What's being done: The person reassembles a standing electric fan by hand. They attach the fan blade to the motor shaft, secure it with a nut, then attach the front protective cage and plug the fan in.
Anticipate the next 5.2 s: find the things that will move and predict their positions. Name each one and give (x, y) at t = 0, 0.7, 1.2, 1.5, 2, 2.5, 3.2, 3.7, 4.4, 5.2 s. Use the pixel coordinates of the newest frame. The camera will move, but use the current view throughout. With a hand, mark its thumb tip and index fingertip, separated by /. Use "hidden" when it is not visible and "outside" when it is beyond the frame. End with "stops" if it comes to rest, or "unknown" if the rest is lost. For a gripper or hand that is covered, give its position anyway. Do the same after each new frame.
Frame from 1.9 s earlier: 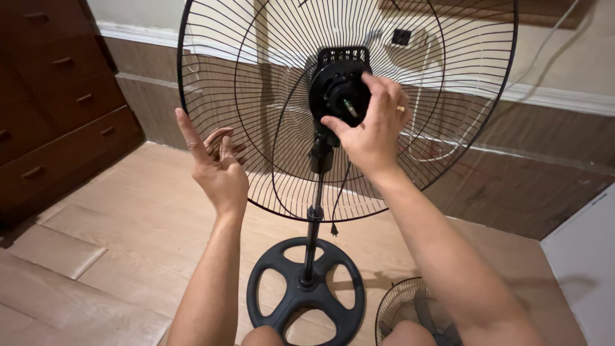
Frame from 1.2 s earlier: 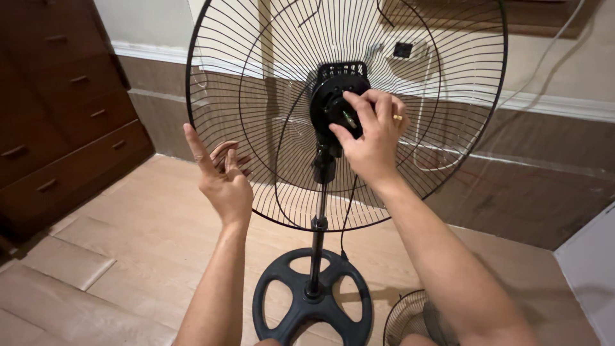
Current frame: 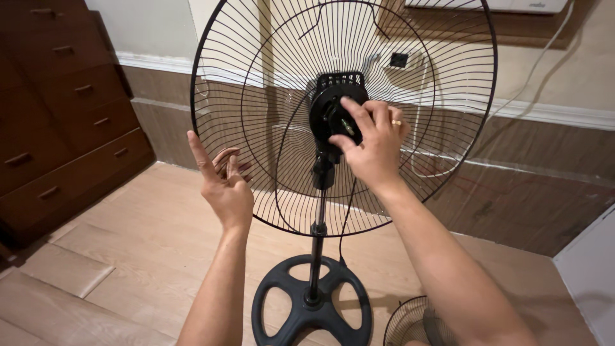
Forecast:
black plastic ring lock nut: (345, 120) (346, 120) (347, 124) (346, 122) (345, 122) (345, 123) (348, 122) (344, 121) (343, 122) (378, 186)
right hand: (329, 141)/(345, 105) (324, 134)/(359, 103) (337, 135)/(349, 103) (323, 147)/(357, 100) (335, 138)/(339, 104) (332, 135)/(347, 103) (325, 138)/(362, 100) (321, 137)/(360, 100) (329, 138)/(340, 105) (365, 200)/(389, 170)

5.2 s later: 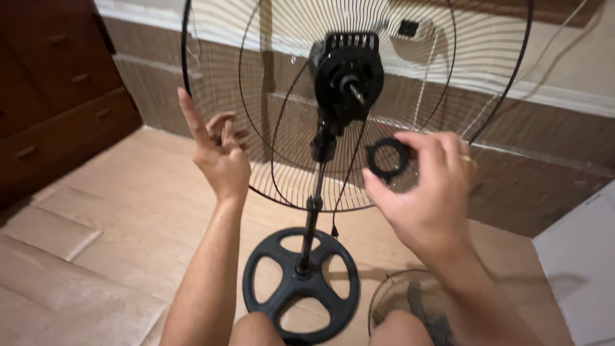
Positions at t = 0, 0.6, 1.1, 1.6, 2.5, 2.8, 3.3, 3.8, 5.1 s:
black plastic ring lock nut: (387, 159) (399, 202) (395, 198) (392, 194) (384, 203) (383, 217) (387, 224) stops
right hand: (371, 172)/(400, 141) (385, 217)/(411, 185) (379, 211)/(406, 181) (378, 207)/(402, 181) (377, 223)/(383, 184) (388, 245)/(364, 196) (392, 252)/(364, 201) stops

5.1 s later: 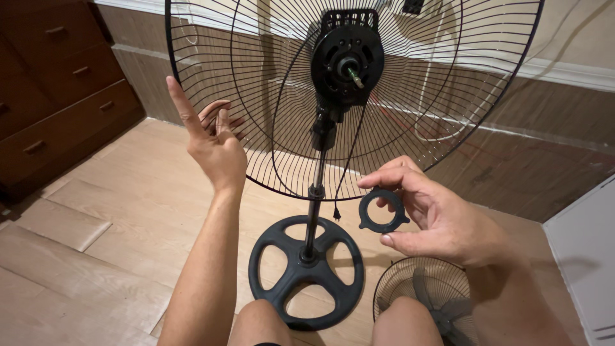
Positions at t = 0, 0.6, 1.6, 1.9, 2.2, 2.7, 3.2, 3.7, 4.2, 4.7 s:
black plastic ring lock nut: (381, 210) (382, 210) (359, 86) (351, 71) stops
right hand: (386, 240)/(362, 186) (386, 238)/(364, 184) (353, 106)/(370, 66) (343, 92)/(349, 53) (347, 89)/(346, 50) (328, 93)/(360, 49) (335, 89)/(361, 53) (339, 91)/(351, 44) (345, 92)/(344, 52) (341, 89)/(350, 48)

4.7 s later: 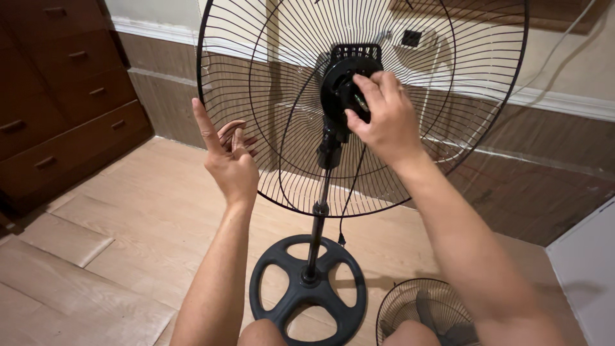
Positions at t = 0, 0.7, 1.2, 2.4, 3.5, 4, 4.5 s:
right hand: (349, 113)/(358, 78) (340, 116)/(365, 76) (344, 120)/(361, 80) (340, 123)/(361, 73) (347, 132)/(357, 67) (348, 126)/(359, 74) (347, 120)/(350, 72)

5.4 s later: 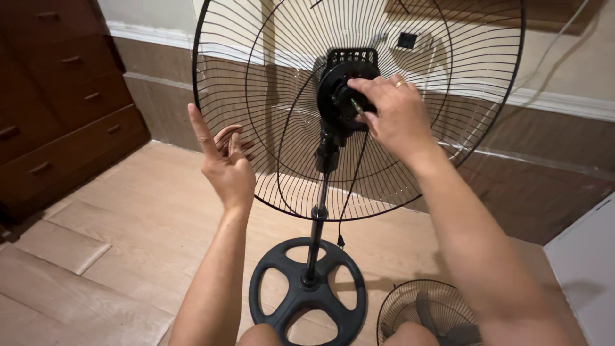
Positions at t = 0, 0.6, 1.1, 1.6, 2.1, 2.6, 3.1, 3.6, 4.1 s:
right hand: (354, 119)/(353, 81) (350, 121)/(342, 84) (353, 118)/(351, 81) (346, 119)/(350, 84) (342, 118)/(345, 81) (351, 121)/(340, 88) (347, 123)/(336, 88) (357, 115)/(340, 84) (352, 120)/(347, 84)

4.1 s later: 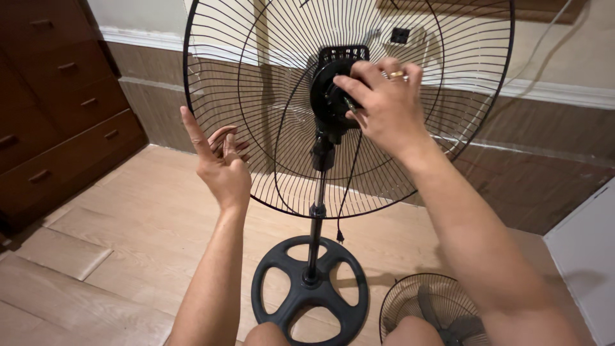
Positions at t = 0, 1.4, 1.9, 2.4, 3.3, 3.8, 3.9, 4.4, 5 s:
right hand: (346, 118)/(339, 82) (347, 123)/(345, 73) (341, 125)/(353, 77) (341, 122)/(340, 74) (339, 117)/(337, 79) (331, 119)/(341, 75) (332, 127)/(343, 76) (336, 126)/(340, 77) (342, 121)/(339, 75)

